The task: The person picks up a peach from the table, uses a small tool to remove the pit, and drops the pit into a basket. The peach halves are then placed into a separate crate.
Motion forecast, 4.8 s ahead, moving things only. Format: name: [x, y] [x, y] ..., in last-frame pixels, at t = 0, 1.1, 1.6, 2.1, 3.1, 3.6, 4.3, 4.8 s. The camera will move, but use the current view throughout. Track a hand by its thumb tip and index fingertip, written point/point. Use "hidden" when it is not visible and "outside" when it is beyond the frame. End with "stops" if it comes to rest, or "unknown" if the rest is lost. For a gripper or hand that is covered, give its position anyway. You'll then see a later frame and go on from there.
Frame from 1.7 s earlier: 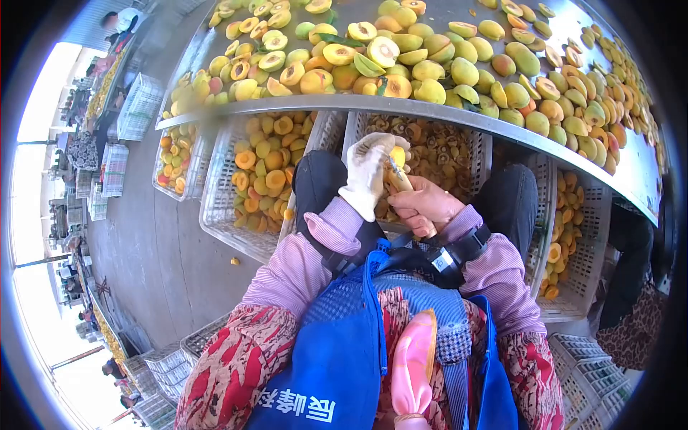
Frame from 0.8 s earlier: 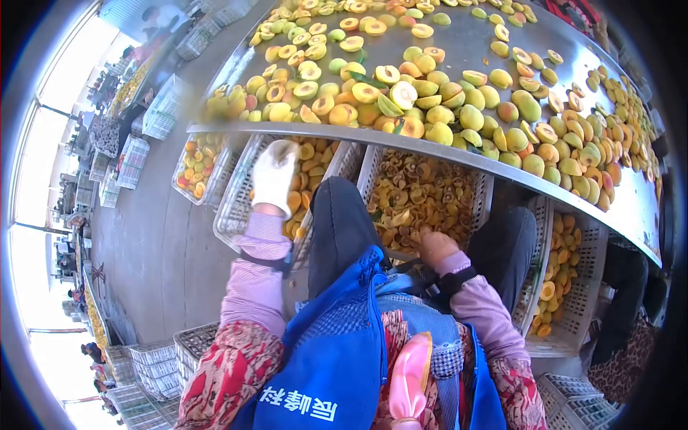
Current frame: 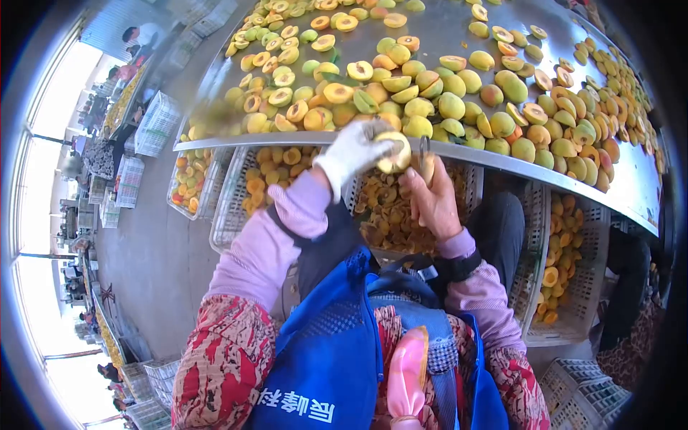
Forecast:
wooden-handled pitting tool: [427, 162] [382, 202] [384, 209] [387, 214] [389, 213] [384, 197] [375, 203] [386, 215]
pale yellow peach half: [392, 152] [373, 187] [375, 194] [382, 198] hidden hidden hidden hidden
yellow-green peach half: [338, 92] [338, 92] [338, 92] [338, 92] [342, 123] [345, 144] [368, 186] [387, 197]
left hand: [396, 145]/[393, 134] [366, 169]/[373, 172] [373, 174]/[383, 176] [387, 189]/[392, 187] [341, 92]/[323, 89] [347, 136]/[346, 124] [351, 159]/[372, 170] [393, 184]/[395, 185]
right hand: [410, 170]/[412, 162] [380, 221]/[380, 202] [381, 231]/[376, 212] [388, 236]/[389, 218] [391, 227]/[399, 216] [373, 215]/[381, 208] [372, 218]/[381, 206] [378, 229]/[386, 232]

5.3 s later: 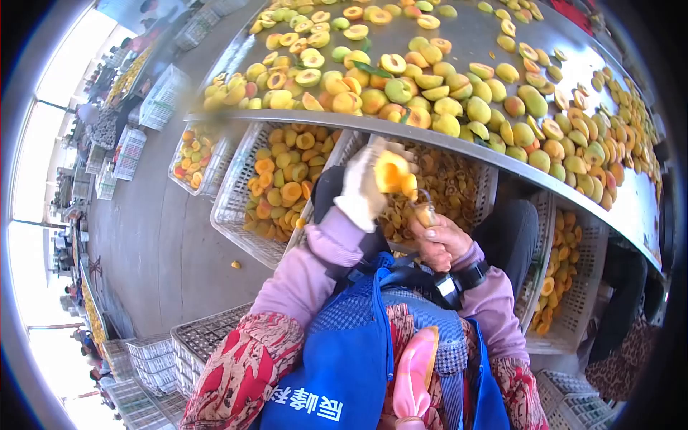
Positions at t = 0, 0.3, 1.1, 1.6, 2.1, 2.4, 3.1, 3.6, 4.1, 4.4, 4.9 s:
wooden-handled pitting tool: [424, 212] [414, 208] [404, 183] [405, 181] [402, 191] [411, 202] [409, 208] [400, 203] [410, 183] [410, 182] [402, 187]
yellow peach half: [312, 102] [312, 102] [371, 145] [396, 165] [399, 173] [411, 182] hidden hidden hidden hidden hidden
yellow-orange peach half: [372, 101] [372, 101] [372, 101] [372, 101] [372, 101] [372, 101] [372, 101] [375, 112] [380, 127] [397, 166] [399, 170]
left hand: [379, 141]/[394, 149] [318, 110]/[306, 101] [357, 125]/[370, 123] [381, 145]/[397, 148] [396, 155]/[402, 157] [412, 167]/[417, 171] [299, 132]/[289, 127] [375, 107]/[375, 93] [365, 108]/[385, 111] [384, 146]/[403, 146] [389, 150]/[400, 155]
right hand: [426, 230]/[429, 235] [408, 219]/[416, 213] [394, 198]/[402, 190] [395, 193]/[409, 185] [393, 208]/[392, 205] [401, 216]/[410, 219] [405, 225]/[414, 219] [397, 217]/[407, 209] [399, 198]/[402, 198] [399, 195]/[411, 191] [398, 201]/[400, 195]

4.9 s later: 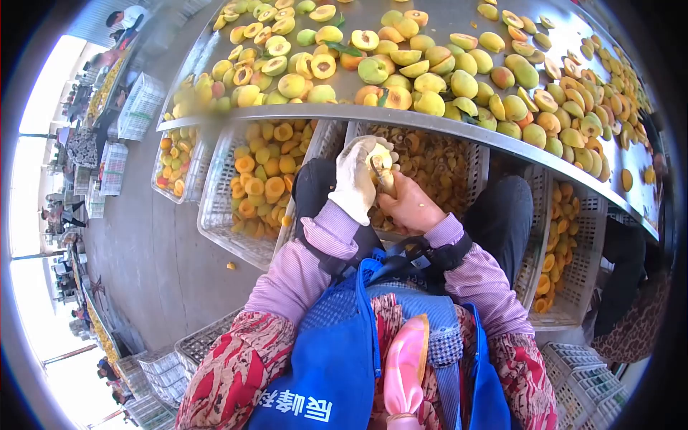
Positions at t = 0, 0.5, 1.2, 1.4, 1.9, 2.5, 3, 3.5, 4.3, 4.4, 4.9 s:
wooden-handled pitting tool: [385, 177] [399, 193] [399, 207] [396, 189] [406, 169] [395, 171] [392, 181] [400, 209] [401, 178] [402, 177] [394, 170]
yellow-orange peach half: [380, 160] [401, 173] hidden hidden hidden hidden hidden hidden hidden hidden hidden
orange blushed peach half: [397, 98] [397, 98] [397, 98] [397, 98] [384, 77] [382, 157] [386, 161] [313, 155] hidden hidden hidden
orange peach half: [369, 97] [369, 97] [369, 97] [369, 97] [369, 97] [369, 97] [369, 97] [369, 97] [361, 77] [359, 101] [386, 155]
left hand: [367, 139]/[380, 143] [398, 155]/[406, 160] [272, 121]/[269, 120] [367, 90]/[358, 80] [390, 73]/[390, 66] [367, 136]/[385, 136] [374, 135]/[393, 151] [308, 135]/[314, 137] [363, 68]/[369, 70] [342, 83]/[368, 86] [363, 130]/[388, 134]
right hand: [382, 194]/[384, 186] [392, 212]/[400, 213] [401, 220]/[408, 208] [398, 203]/[407, 192] [396, 186]/[403, 180] [385, 188]/[398, 176] [381, 201]/[387, 207] [406, 223]/[414, 215] [390, 196]/[396, 194] [389, 194]/[392, 194] [384, 188]/[399, 169]

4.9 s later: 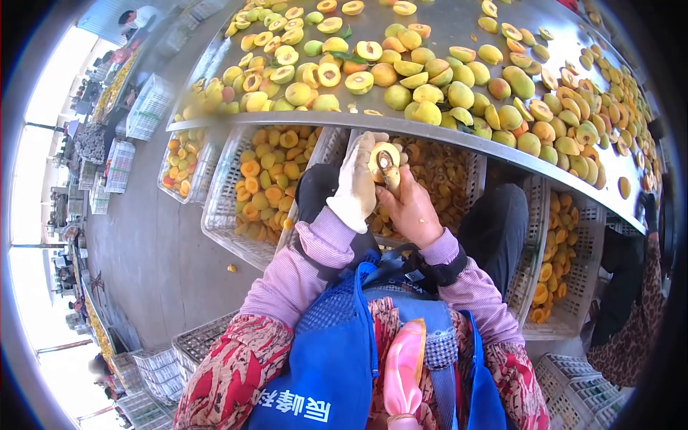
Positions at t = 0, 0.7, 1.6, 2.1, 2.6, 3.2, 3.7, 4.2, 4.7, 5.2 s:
wooden-handled pitting tool: [390, 174] [384, 176] [384, 193] [391, 198] [409, 207] [393, 191] [450, 171] [445, 172] [469, 152] [408, 183]
orange peach half: [384, 160] [372, 159] [380, 175] [376, 174] [320, 161] hidden hidden hidden hidden hidden
yellow-orange peach half: hidden hidden hidden hidden hidden hidden [556, 76] [517, 84] [442, 151] [393, 167]
left hand: [362, 136]/[385, 140] [339, 132]/[379, 144] [377, 150]/[383, 157] [364, 152]/[374, 156] [294, 140]/[308, 139] [409, 49]/[406, 40] [554, 78]/[561, 66] [515, 91]/[519, 85] [435, 158]/[464, 127] [371, 145]/[399, 147]
right hand: [380, 190]/[395, 173] [381, 192]/[388, 179] [386, 208]/[390, 193] [387, 211]/[397, 199] [407, 223]/[415, 215] [396, 205]/[405, 193] [438, 173]/[441, 168] [435, 175]/[437, 167] [452, 156]/[443, 160] [399, 197]/[409, 186]

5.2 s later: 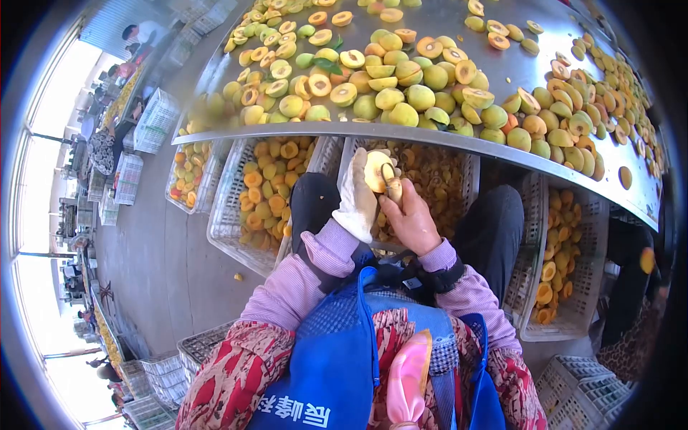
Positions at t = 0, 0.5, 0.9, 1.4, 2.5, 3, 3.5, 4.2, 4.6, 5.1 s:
wooden-handled pitting tool: [392, 185] [383, 195] [384, 196] [383, 209] [418, 169] [389, 186] [382, 184] [382, 181] [381, 177] [385, 193]
pale yellow peach half: hidden hidden hidden hidden [387, 168] [377, 173] [375, 164] [371, 167] [371, 165] [382, 172]
left hand: [354, 151]/[383, 151] [365, 153]/[384, 161] [365, 158]/[384, 163] [275, 143]/[265, 137] [384, 168]/[377, 134] [358, 152]/[378, 152] [360, 148]/[372, 149] [358, 147]/[371, 148] [357, 147]/[372, 148] [379, 160]/[387, 160]
right hand: [384, 199]/[394, 188] [376, 211]/[381, 207] [377, 213]/[387, 222] [384, 219]/[392, 212] [400, 175]/[395, 176] [382, 200]/[393, 187] [374, 204]/[375, 190] [379, 197]/[384, 182] [381, 195]/[387, 179] [380, 213]/[378, 207]

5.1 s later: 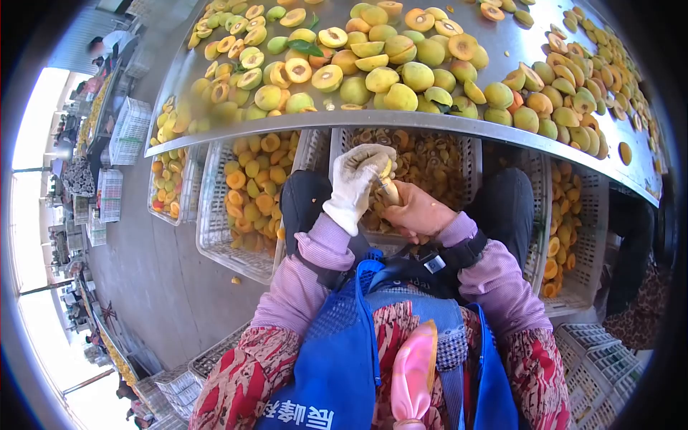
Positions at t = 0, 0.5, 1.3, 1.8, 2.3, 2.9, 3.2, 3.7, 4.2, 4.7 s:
wooden-handled pitting tool: [389, 190] [388, 199] [405, 207] [389, 186] [399, 166] [382, 176] [376, 179] [389, 193] [398, 204] [395, 199]
yellow peach half: hidden hidden hidden hidden [348, 109] [365, 162] [364, 166] [380, 175] [392, 181] hidden
left hand: [381, 155]/[389, 153] [389, 168]/[393, 163] [268, 122]/[252, 108] [399, 51]/[419, 37] [341, 106]/[348, 90] [336, 143]/[366, 140] [341, 145]/[367, 147] [378, 158]/[389, 165] [388, 155]/[405, 168] [245, 143]/[234, 140]
right hand: [386, 215]/[382, 206] [388, 222]/[384, 206] [402, 217]/[405, 206] [393, 199]/[400, 184] [385, 187]/[391, 179] [376, 195]/[388, 177] [375, 199]/[382, 178] [384, 217]/[390, 216] [403, 228]/[407, 229] [396, 215]/[403, 200]

